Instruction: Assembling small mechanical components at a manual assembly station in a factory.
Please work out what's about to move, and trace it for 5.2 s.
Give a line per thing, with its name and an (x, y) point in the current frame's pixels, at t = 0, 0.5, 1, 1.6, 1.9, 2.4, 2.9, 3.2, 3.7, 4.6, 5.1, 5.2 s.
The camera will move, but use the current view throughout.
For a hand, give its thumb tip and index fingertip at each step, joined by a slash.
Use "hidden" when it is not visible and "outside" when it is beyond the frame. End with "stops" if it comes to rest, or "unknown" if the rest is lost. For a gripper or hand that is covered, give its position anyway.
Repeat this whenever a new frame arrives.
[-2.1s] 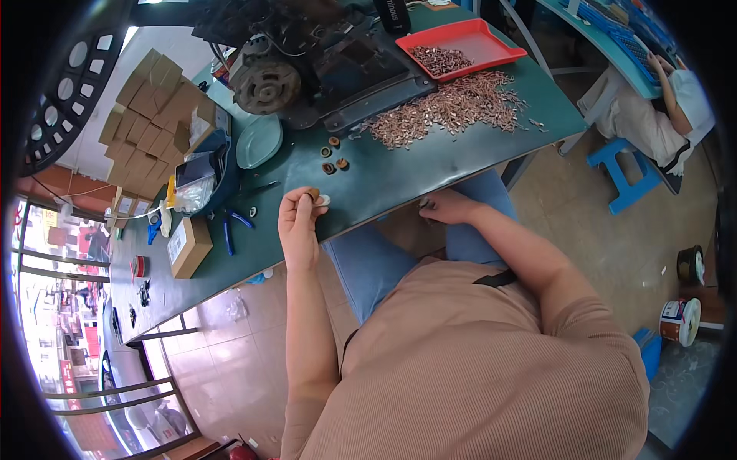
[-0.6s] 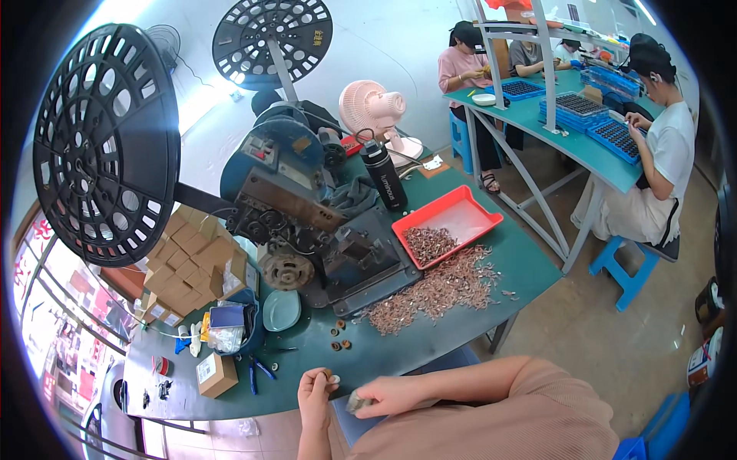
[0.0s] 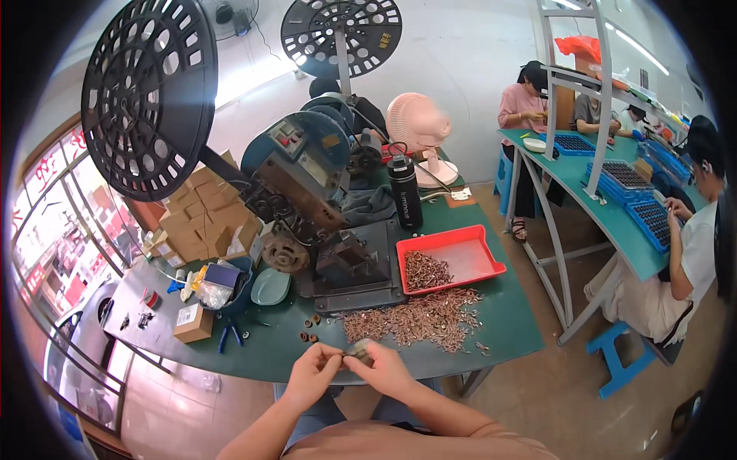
orange rubber finger cot: (343, 356) (354, 337) (360, 338) (347, 344) (353, 343) (365, 339) (360, 338) (352, 323) (342, 324) stops
left hand: (336, 358)/(338, 356) (349, 340)/(347, 336) (355, 345)/(351, 339) (341, 345)/(344, 336) (349, 342)/(349, 338) (359, 342)/(358, 332) (353, 339)/(353, 332) (347, 325)/(345, 319) (337, 326)/(332, 315) (334, 329)/(331, 325) stops
right hand: (346, 362)/(352, 356) (357, 347)/(364, 342) (363, 341)/(370, 337) (350, 354)/(357, 344) (354, 351)/(360, 345) (367, 343)/(374, 340) (363, 342)/(371, 340) (355, 330)/(362, 325) (349, 331)/(351, 323) stops

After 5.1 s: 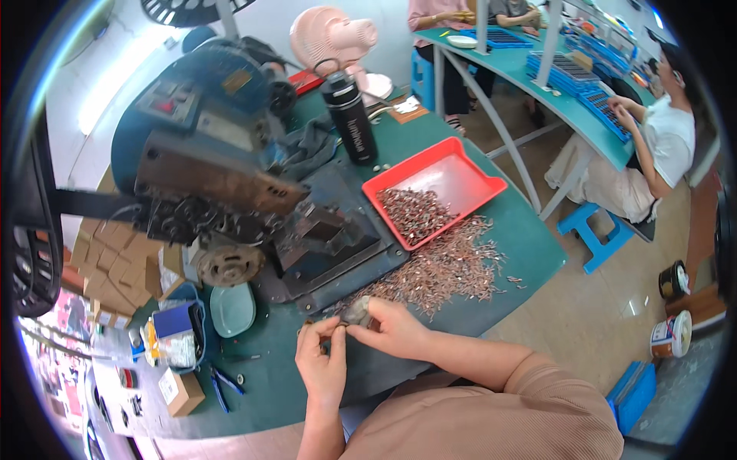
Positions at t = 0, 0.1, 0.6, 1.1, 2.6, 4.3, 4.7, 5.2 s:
orange rubber finger cot: (344, 325) (344, 324) (344, 331) (345, 319) (360, 332) (362, 354) stops
left hand: (340, 330)/(336, 323) (342, 334)/(337, 326) (342, 335)/(340, 327) (342, 324)/(338, 321) (354, 336)/(350, 321) (355, 355)/(352, 349) (349, 352)/(349, 347) (354, 347)/(341, 351)
right hand: (353, 328)/(355, 316) (354, 328)/(355, 317) (352, 334)/(361, 326) (354, 325)/(352, 317) (363, 328)/(365, 321) (363, 348)/(358, 346) (361, 354)/(356, 351) (353, 364)/(355, 366)

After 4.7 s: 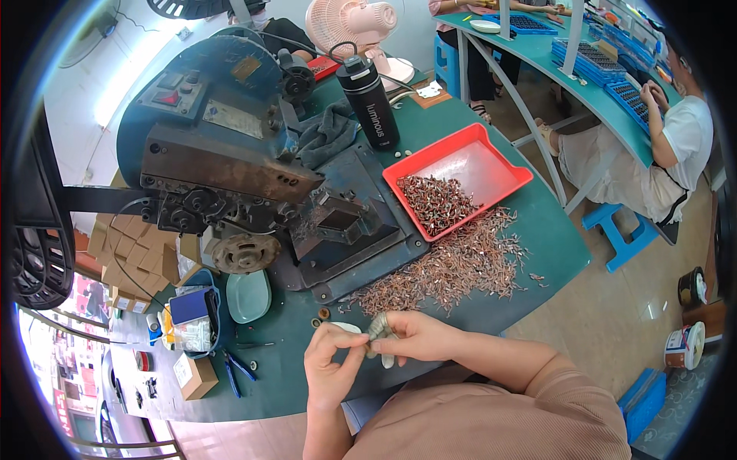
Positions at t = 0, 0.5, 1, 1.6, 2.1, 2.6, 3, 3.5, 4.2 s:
red plastic tray of copper parts: (455, 181) (455, 181) (455, 181) (458, 179) (501, 90) outside (491, 121) (462, 168) (465, 186)
orange rubber finger cot: (370, 348) (371, 344) (353, 350) (354, 360) (353, 356) (361, 361) (360, 361) (362, 365) (372, 365)
left hand: (361, 345)/(361, 340) (367, 339)/(352, 344) (361, 340)/(342, 349) (363, 348)/(358, 361) (362, 347)/(359, 361) (368, 352)/(350, 372) (365, 352)/(343, 371) (370, 355)/(355, 369) (381, 358)/(357, 372)
right hand: (372, 348)/(368, 344) (363, 358)/(366, 359) (454, 216)/(464, 218) (506, 159)/(513, 164) (570, 94)/(563, 98) (558, 6)/(560, 19) (554, 117)/(549, 124) (503, 148)/(505, 147) (489, 137)/(489, 128)

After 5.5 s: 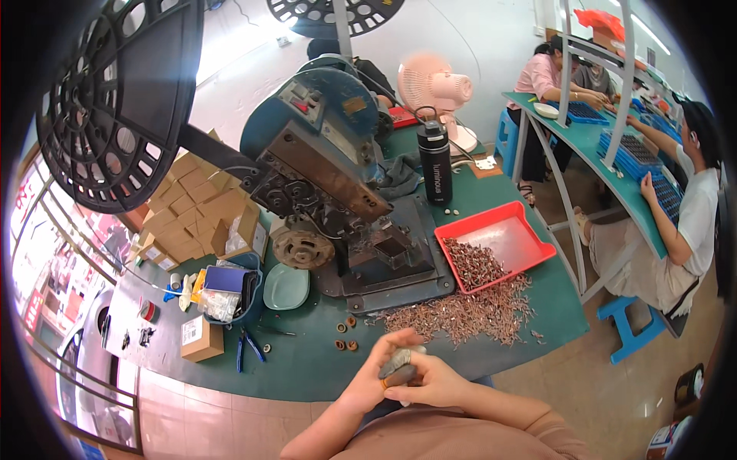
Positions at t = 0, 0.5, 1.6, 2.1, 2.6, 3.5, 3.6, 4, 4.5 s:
orange rubber finger cot: (397, 377) (390, 360) hidden hidden hidden hidden hidden hidden hidden
orange rubber finger cot: (351, 321) (351, 321) (351, 321) (351, 321) (351, 321) (367, 328) (369, 329) (383, 336) (383, 335)
left hand: (412, 374)/(407, 330) (402, 356)/(407, 333) (362, 360)/(362, 340) (346, 350)/(342, 332) (348, 349)/(347, 338) (349, 334)/(349, 329) (361, 336)/(358, 331) (376, 336)/(378, 337) (377, 345)/(377, 332)
right hand: (387, 394)/(382, 376) (388, 373)/(384, 354) (415, 356)/(415, 350) (416, 351)/(413, 344) (392, 364)/(391, 358) (390, 369)/(389, 362) (392, 359)/(390, 353) (392, 339)/(391, 331) (392, 338)/(394, 336)

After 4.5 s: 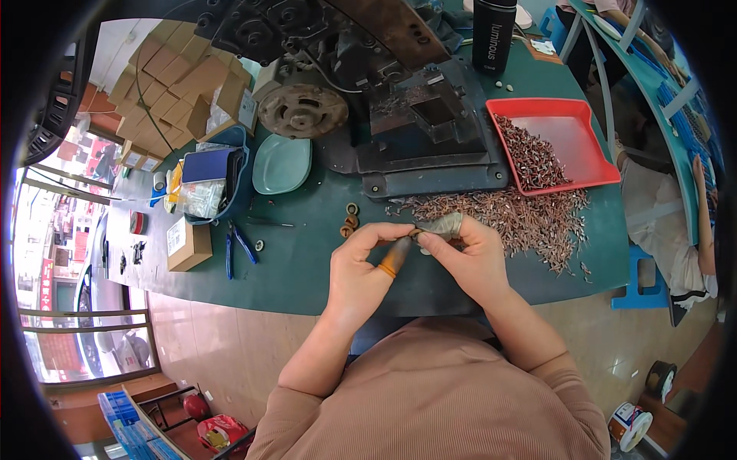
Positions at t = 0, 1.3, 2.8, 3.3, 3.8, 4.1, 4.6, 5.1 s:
orange rubber finger cot: (415, 235) (411, 247) (417, 252) (407, 263) (411, 276) (413, 265) (417, 263) (425, 269)
left hand: (403, 247)/(405, 229) (406, 251)/(406, 237) (406, 260)/(405, 248) (398, 264)/(399, 247) (404, 275)/(396, 254) (406, 269)/(396, 249) (403, 265)/(401, 263) (418, 289)/(423, 262)
right hand: (424, 240)/(427, 236) (426, 246)/(426, 234) (422, 259)/(424, 245) (415, 271)/(416, 257) (415, 277)/(413, 267) (415, 271)/(416, 260) (418, 267)/(424, 255) (425, 275)/(418, 265)

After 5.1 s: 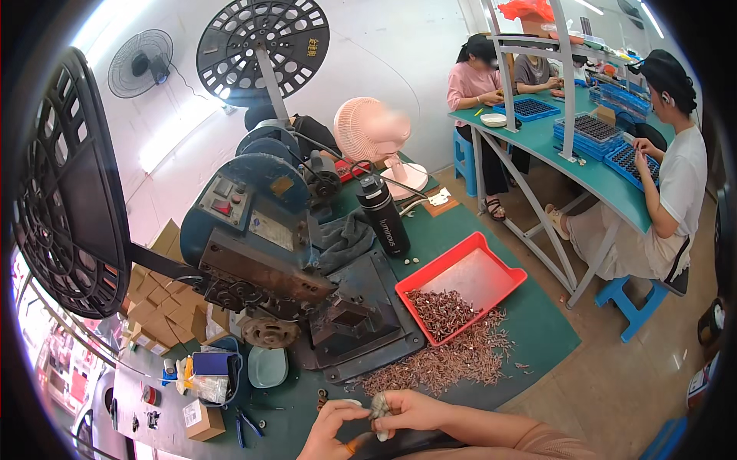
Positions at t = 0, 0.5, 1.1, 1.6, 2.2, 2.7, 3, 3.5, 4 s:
orange rubber finger cot: (373, 420) (372, 421) hidden hidden hidden hidden (384, 416) (394, 406) (389, 418)
left hand: (374, 434)/(368, 416) (365, 432)/(368, 417) (386, 439)/(386, 419) (383, 439)/(380, 422) (390, 440)/(387, 425) (390, 444)/(391, 426) (340, 427)/(335, 415) (323, 415)/(316, 403) (329, 407)/(316, 395)
right hand: (377, 424)/(372, 419) (372, 424)/(366, 410) (373, 428)/(362, 408) (374, 429)/(363, 409) (378, 432)/(364, 415) (373, 433)/(365, 418) (371, 420)/(362, 417) (382, 404)/(378, 397) (380, 416)/(376, 405)

